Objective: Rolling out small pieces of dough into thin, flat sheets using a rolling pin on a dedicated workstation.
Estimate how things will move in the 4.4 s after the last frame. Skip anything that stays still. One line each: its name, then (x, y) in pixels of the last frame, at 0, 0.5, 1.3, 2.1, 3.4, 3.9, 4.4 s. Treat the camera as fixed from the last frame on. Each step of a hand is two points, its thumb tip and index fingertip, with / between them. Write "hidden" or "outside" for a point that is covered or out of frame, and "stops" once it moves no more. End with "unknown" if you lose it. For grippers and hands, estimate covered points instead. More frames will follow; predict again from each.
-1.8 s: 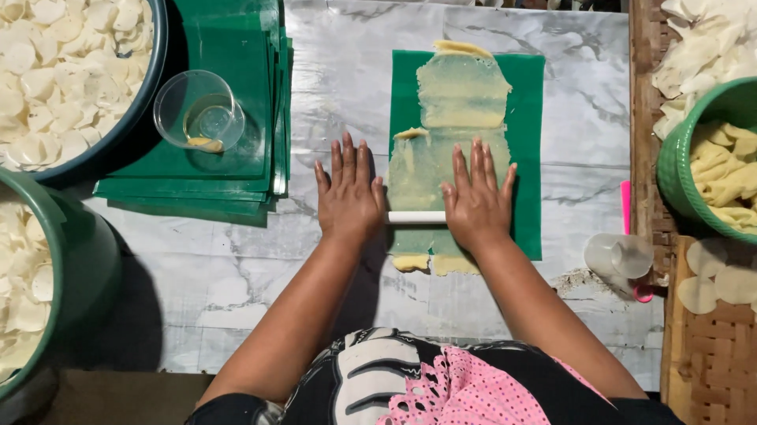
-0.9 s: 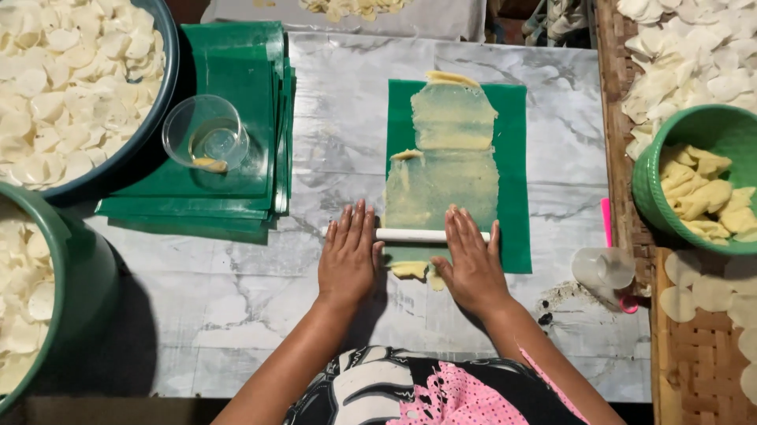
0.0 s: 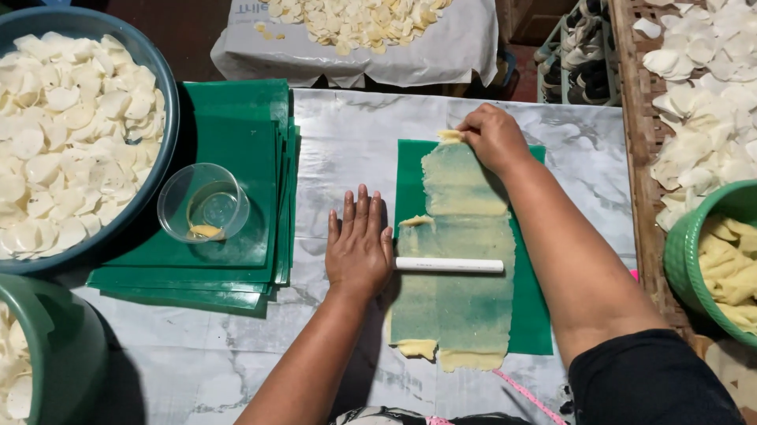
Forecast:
white rolling pin: (423, 264) (421, 263) (417, 264) (418, 226) (413, 218) (415, 241) (416, 223)
narrow strip of yellow dough: (458, 136) (499, 76) (417, 223) (421, 218) (415, 203) stops
left hand: (391, 228)/(376, 194) (386, 228)/(374, 191) (398, 243)/(385, 206) (387, 197)/(373, 167) (384, 195)/(369, 164) (382, 235)/(368, 199) (385, 194)/(366, 162)
right hand: (458, 135)/(458, 128) (502, 74)/(501, 68) (441, 267)/(444, 251) (434, 225)/(449, 187) (435, 212)/(457, 176) (434, 252)/(459, 211) (436, 209)/(457, 172)

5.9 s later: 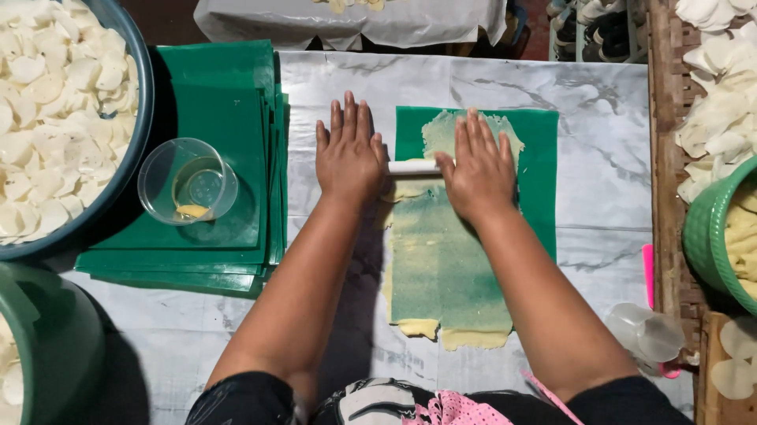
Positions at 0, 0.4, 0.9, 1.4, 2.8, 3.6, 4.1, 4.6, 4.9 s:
white rolling pin: (414, 168) (411, 176) (415, 166) (408, 200) (403, 196) (400, 216) (407, 189) (407, 218) (401, 250)
left hand: (382, 135)/(365, 103) (374, 189)/(375, 169) (377, 142)/(359, 114) (376, 212)/(362, 174) (373, 185)/(359, 153) (373, 219)/(358, 183) (375, 163)/(359, 132) (371, 160)/(347, 121) (367, 223)/(352, 187)
right hand: (433, 157)/(459, 119) (451, 188)/(450, 169) (445, 139)/(467, 105) (443, 217)/(471, 176) (425, 182)/(447, 142) (433, 233)/(455, 194) (432, 181)/(452, 145) (442, 178)/(463, 140) (434, 239)/(449, 201)

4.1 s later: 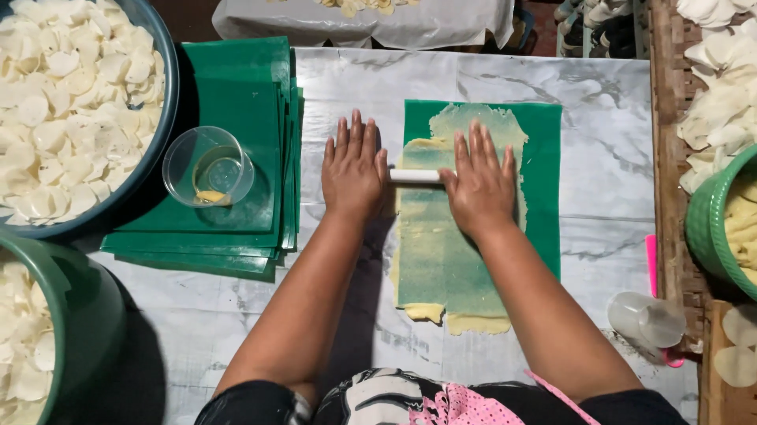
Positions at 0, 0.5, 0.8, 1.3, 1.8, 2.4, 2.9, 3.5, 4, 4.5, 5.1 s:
white rolling pin: (415, 176) (415, 200) (408, 231) (416, 247) (421, 291) (429, 296) (428, 305) (429, 308) stops
large lump of yellow dough: hidden hidden hidden hidden hidden hidden outside outside outside (526, 284) (730, 252)
left hand: (384, 153)/(369, 124) (381, 148)/(358, 111) (376, 210)/(362, 176) (387, 220)/(376, 189) (396, 294)/(390, 262) (395, 297)/(393, 270) (388, 306)/(390, 280) (384, 307)/(389, 283) (407, 305)/(405, 273) (579, 322)/(555, 291) (540, 269)/(522, 236)
right hand: (440, 170)/(460, 136) (450, 166)/(470, 129) (441, 227)/(457, 190) (457, 223)/(470, 189) (537, 285)/(533, 276) outside outside outside outside (559, 337)/(569, 302) outside/(756, 263)

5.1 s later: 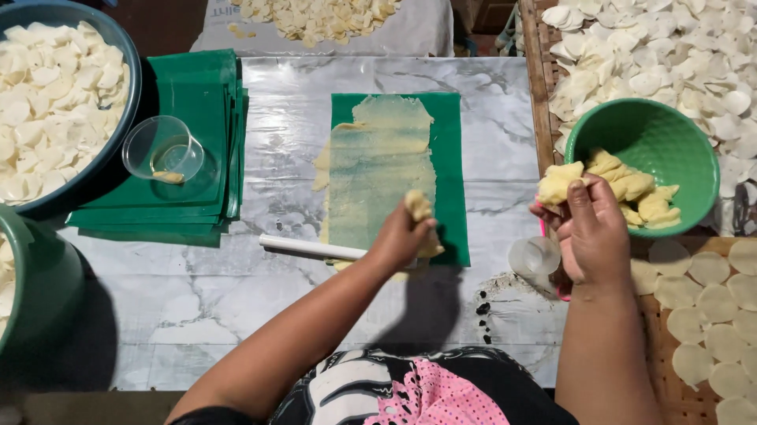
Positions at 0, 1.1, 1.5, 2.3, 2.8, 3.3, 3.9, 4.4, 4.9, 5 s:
white rolling pin: (336, 251) (336, 251) (336, 251) (337, 138) (340, 152) (341, 137) (340, 139) (339, 145) (343, 117) (340, 122)
large lump of yellow dough: (559, 184) (454, 203) stops
small torn piece of yellow dough: (420, 216) (333, 133) (344, 135) (334, 127) (334, 127) (335, 126) (342, 132) (341, 127) (348, 133) (346, 137)
left hand: (431, 218)/(420, 196) (334, 148)/(335, 146) (342, 133)/(336, 111) (314, 101)/(305, 94) (314, 122)/(302, 105) (314, 116)/(301, 95) (309, 121)/(296, 99) (311, 140)/(298, 119) (315, 115)/(304, 93) (314, 120)/(303, 98)
right hand: (566, 187)/(566, 182) (347, 148)/(352, 143) (356, 206)/(359, 196) (381, 158)/(373, 145) (353, 158)/(378, 146) (369, 128)/(376, 109) (370, 129)/(379, 104) (364, 158)/(372, 127) (373, 132)/(376, 103) (373, 139)/(375, 107)

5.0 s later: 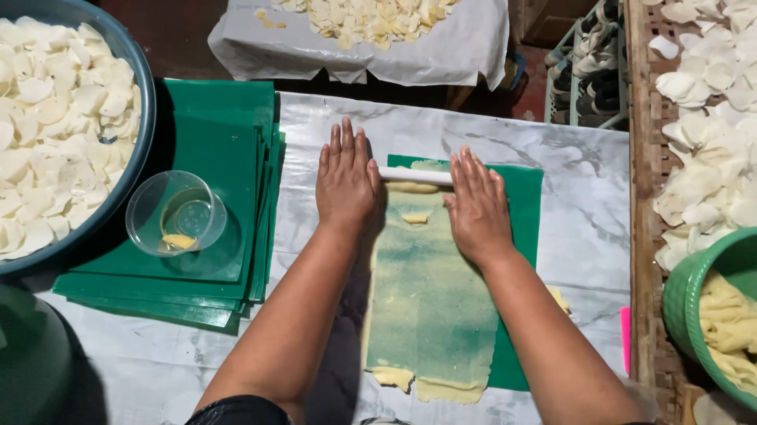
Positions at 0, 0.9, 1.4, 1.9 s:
white rolling pin: (412, 175) (408, 173) (406, 160) (406, 196)
small torn piece of yellow dough: (412, 185) (410, 163) (411, 153) (414, 153)
left hand: (374, 160)/(361, 128) (369, 147)/(352, 115) (367, 125)/(350, 90) (372, 190)/(356, 159)
right hand: (446, 193)/(455, 155) (433, 161)/(453, 130) (430, 141)/(446, 113) (433, 219)/(453, 179)

